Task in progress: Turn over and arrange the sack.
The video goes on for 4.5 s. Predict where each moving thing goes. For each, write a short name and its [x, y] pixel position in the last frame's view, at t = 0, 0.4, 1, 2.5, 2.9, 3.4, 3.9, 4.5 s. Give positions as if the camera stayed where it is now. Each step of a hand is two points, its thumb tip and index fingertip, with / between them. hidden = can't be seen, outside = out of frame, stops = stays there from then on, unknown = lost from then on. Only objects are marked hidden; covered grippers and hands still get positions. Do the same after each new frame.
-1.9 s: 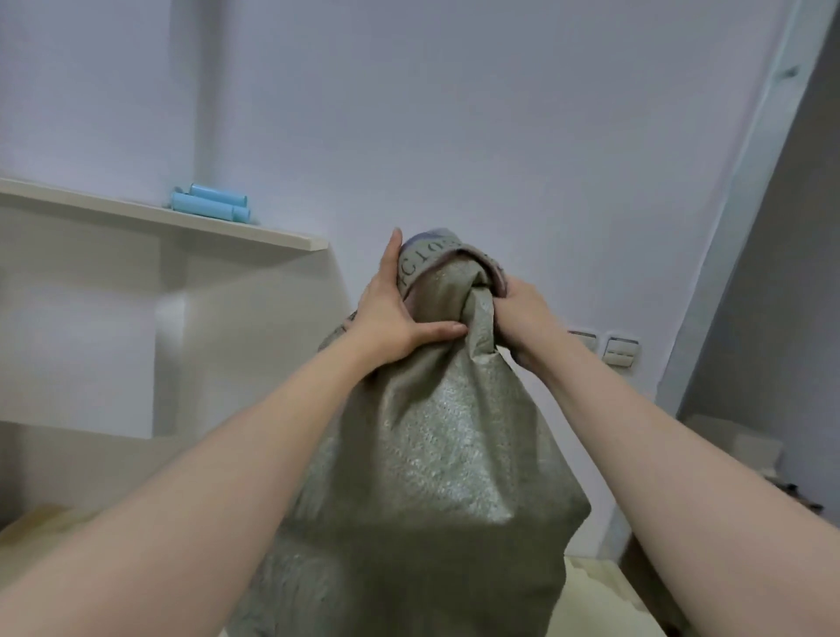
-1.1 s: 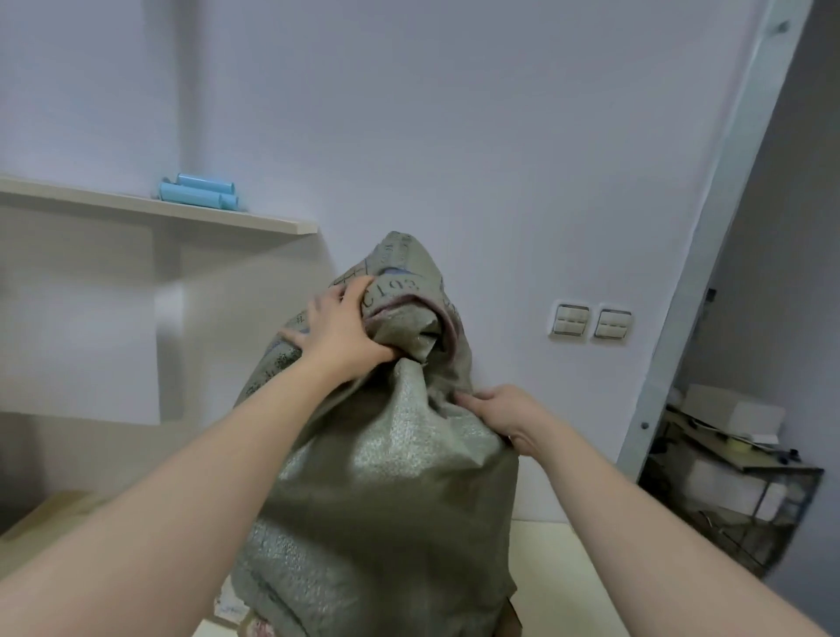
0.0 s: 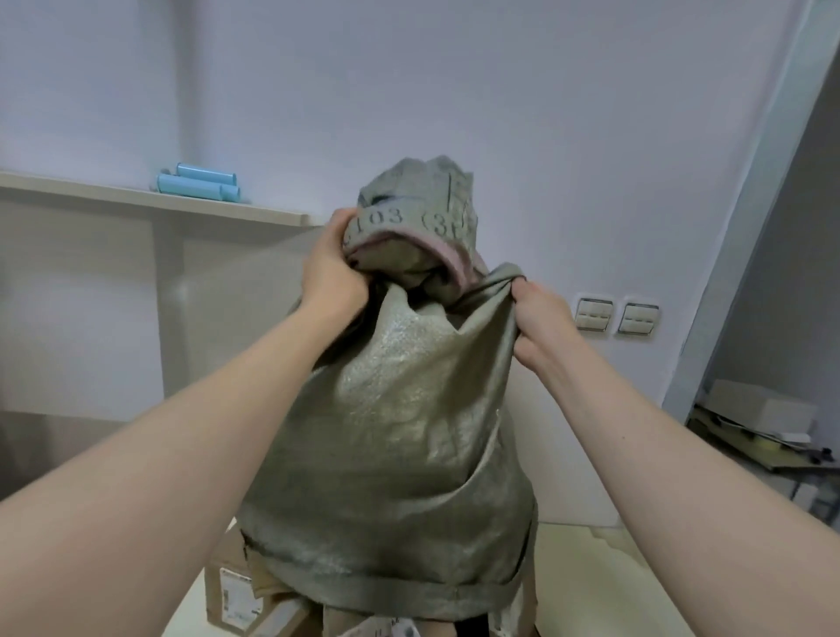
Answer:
green woven sack: [400, 420] [395, 424] [407, 424] [410, 436] [413, 439] [415, 426] [443, 403] [434, 448]
left hand: [360, 250]/[370, 220] [385, 336]/[408, 280] [434, 332]/[389, 196] [503, 380]/[459, 347] [470, 474]/[440, 336] [400, 361]/[401, 358] [405, 255]/[410, 262] [456, 473]/[426, 355]
right hand: [515, 282]/[498, 286] [450, 233]/[464, 278] [480, 303]/[470, 284] [469, 335]/[498, 310] [495, 380]/[518, 356] [503, 348]/[519, 329] [515, 280]/[534, 264] [517, 389]/[534, 378]

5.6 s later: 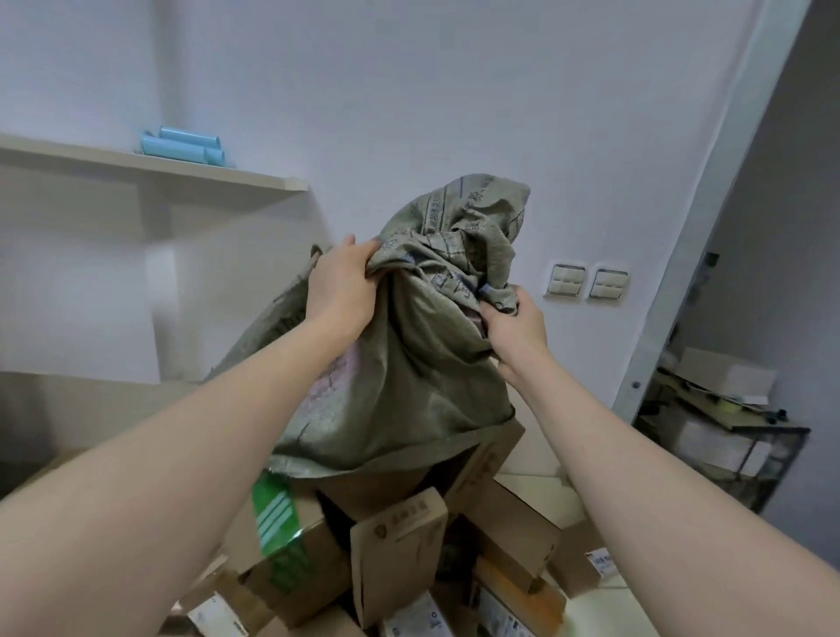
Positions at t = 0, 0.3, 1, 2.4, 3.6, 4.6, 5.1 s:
green woven sack: [407, 348] [403, 379] [408, 431] [389, 446] [386, 356] [351, 352] [365, 381]
left hand: [369, 263]/[386, 258] [373, 313]/[378, 306] [378, 371]/[359, 313] [414, 423]/[374, 349] [388, 324]/[316, 337] [403, 329]/[336, 348] [359, 265]/[298, 231]
right hand: [474, 298]/[483, 288] [452, 326]/[465, 320] [453, 369]/[467, 355] [409, 399]/[407, 393] [435, 340]/[430, 342] [369, 384]/[407, 357] [399, 374]/[412, 340]

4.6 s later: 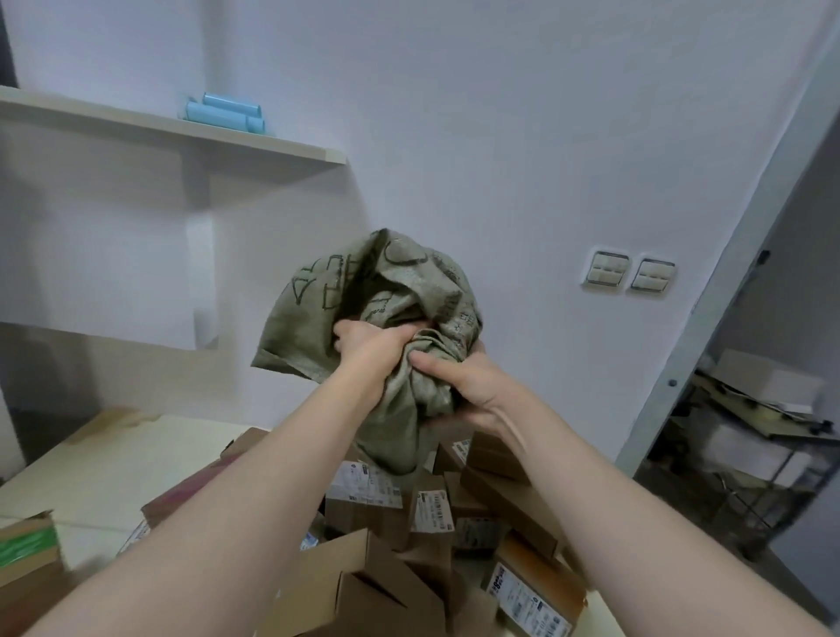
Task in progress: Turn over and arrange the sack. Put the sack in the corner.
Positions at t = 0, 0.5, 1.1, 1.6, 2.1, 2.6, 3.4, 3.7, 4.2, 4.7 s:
green woven sack: [387, 328] [401, 358] [401, 337] [341, 286] [381, 317] [369, 345] [308, 347] [342, 348] [292, 386] [155, 412]
left hand: [443, 307]/[370, 324] [403, 237]/[341, 200] [435, 343]/[368, 280] [394, 321]/[392, 278] [378, 255]/[311, 230] [369, 317]/[331, 314] [324, 352]/[290, 361] [352, 353]/[256, 368] [297, 372]/[218, 340] [142, 383]/[132, 376]
right hand: [406, 361]/[441, 337] [435, 354]/[449, 320] [410, 362]/[398, 373] [356, 319]/[375, 320] [422, 324]/[447, 300] [399, 329]/[392, 341] [315, 311]/[365, 330] [373, 331]/[417, 343] [301, 365]/[334, 338] [150, 366]/[194, 384]

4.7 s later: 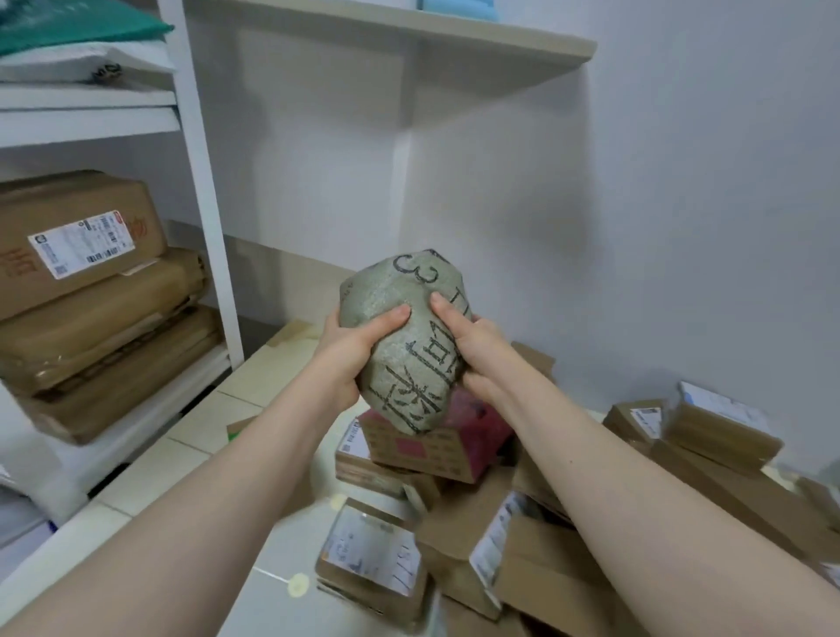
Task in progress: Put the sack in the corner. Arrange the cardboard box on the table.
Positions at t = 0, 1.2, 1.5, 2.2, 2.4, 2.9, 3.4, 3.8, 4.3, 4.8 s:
green woven sack: [407, 339] [322, 339] [320, 337] [317, 330] stops
pink box: [433, 440] [433, 440] [433, 440] [433, 440] [433, 440] [433, 440] [433, 440] [331, 383] [299, 351] [309, 371]
large box with blue print: [733, 517] [733, 517] [733, 517] [733, 517] [733, 517] [733, 517] [531, 418] [426, 405] [305, 420] [331, 452]
plain oblong box: hidden hidden hidden hidden hidden hidden hidden hidden [603, 495] [643, 521]
plain mailer box: [564, 578] [564, 578] [564, 578] [564, 578] [564, 578] [588, 575] [558, 533] [546, 533] [466, 507] [436, 533]
left hand: [420, 312]/[382, 300] [287, 317]/[260, 342] [300, 316]/[256, 344] [458, 355]/[458, 388] [633, 453]/[591, 392] [599, 518]/[554, 486] [584, 446]/[597, 429] [511, 421]/[494, 410] [386, 436]/[387, 373] [467, 501]/[477, 457]
right hand: [418, 294]/[429, 315] [323, 334]/[341, 324] [327, 340]/[342, 324] [476, 368]/[467, 368] [646, 452]/[641, 427] outside/[618, 529] [589, 576]/[597, 473] [559, 541]/[577, 461] [490, 440]/[497, 427] [608, 552]/[607, 497]

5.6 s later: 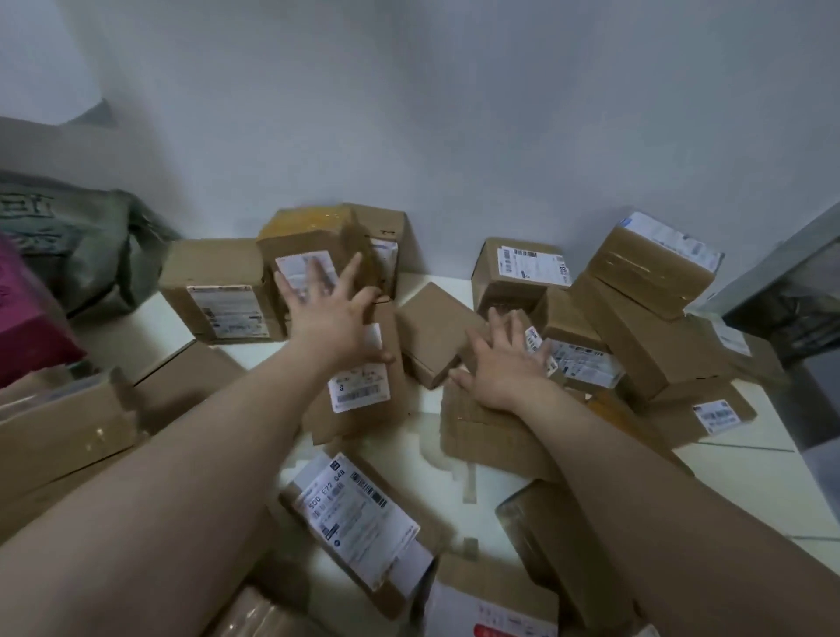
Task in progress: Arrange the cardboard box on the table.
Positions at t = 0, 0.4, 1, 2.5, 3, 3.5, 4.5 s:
long plain narrow box: [643, 339] [643, 339] [680, 310] [689, 344] stops
taped box with side label: [577, 341] [577, 341] [609, 345] [599, 353] stops
small labeled box: [525, 341] [499, 360] [513, 375] stops
box with yellow tape: [315, 256] [239, 250] [246, 258] stops
cube box with taped label: [223, 289] [138, 262] hidden [143, 261] stops
mailer box with white label: [357, 374] [330, 378] [314, 372] stops
box with red and white tape: [488, 602] [488, 602] [488, 602] [488, 602] [562, 576] [595, 580] [595, 580]
box with large white label: [365, 525] [365, 525] hidden [327, 517] [328, 530] stops
small plain brown box: [564, 552] [564, 552] [564, 552] [664, 547] stops
left hand: [396, 353]/[377, 285] [317, 353]/[295, 307] [603, 368]/[603, 310] [423, 541]/[378, 473] outside/[458, 578] outside outside
right hand: [449, 367]/[470, 320] [485, 359]/[504, 322] [659, 375]/[664, 310] [586, 566]/[609, 504] outside/[570, 575] outside outside/[96, 612]

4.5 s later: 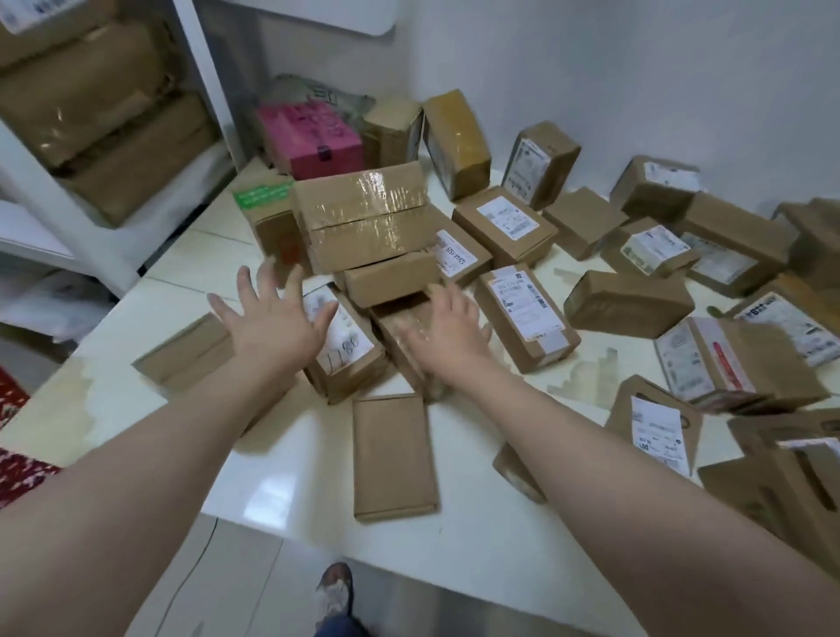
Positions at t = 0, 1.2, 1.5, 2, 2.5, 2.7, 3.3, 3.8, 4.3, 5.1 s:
small box with blue-edged label: outside outside outside outside outside outside outside [792, 233] [797, 262] [805, 242]
small flat box: outside outside outside outside outside outside outside [839, 266] outside outside
long plain narrow box: [810, 244] [810, 244] [810, 244] [810, 244] [810, 244] [821, 239] outside stops
plain mailer box: [390, 278] [349, 296] [401, 311] hidden hidden hidden hidden hidden hidden hidden
box wrapped in clear tape: [413, 341] [482, 349] [495, 334] [495, 334] hidden hidden hidden hidden hidden hidden
box with handwritten label: [341, 341] [278, 355] [278, 355] hidden hidden hidden hidden hidden hidden hidden
long box with blue-marked label: [203, 368] [175, 378] hidden hidden hidden hidden hidden hidden hidden hidden
left hand: [332, 297]/[296, 267] [424, 314]/[419, 287] [633, 354]/[614, 352] [834, 320]/[813, 301] outside [821, 284]/[800, 264] outside [837, 216]/[797, 208] [806, 242]/[771, 228] outside/[810, 237]
right hand: [399, 316]/[436, 282] [486, 342]/[507, 299] [674, 397]/[664, 378] outside outside outside outside [829, 269]/[828, 266] [823, 299]/[839, 284] [830, 302]/[830, 277]

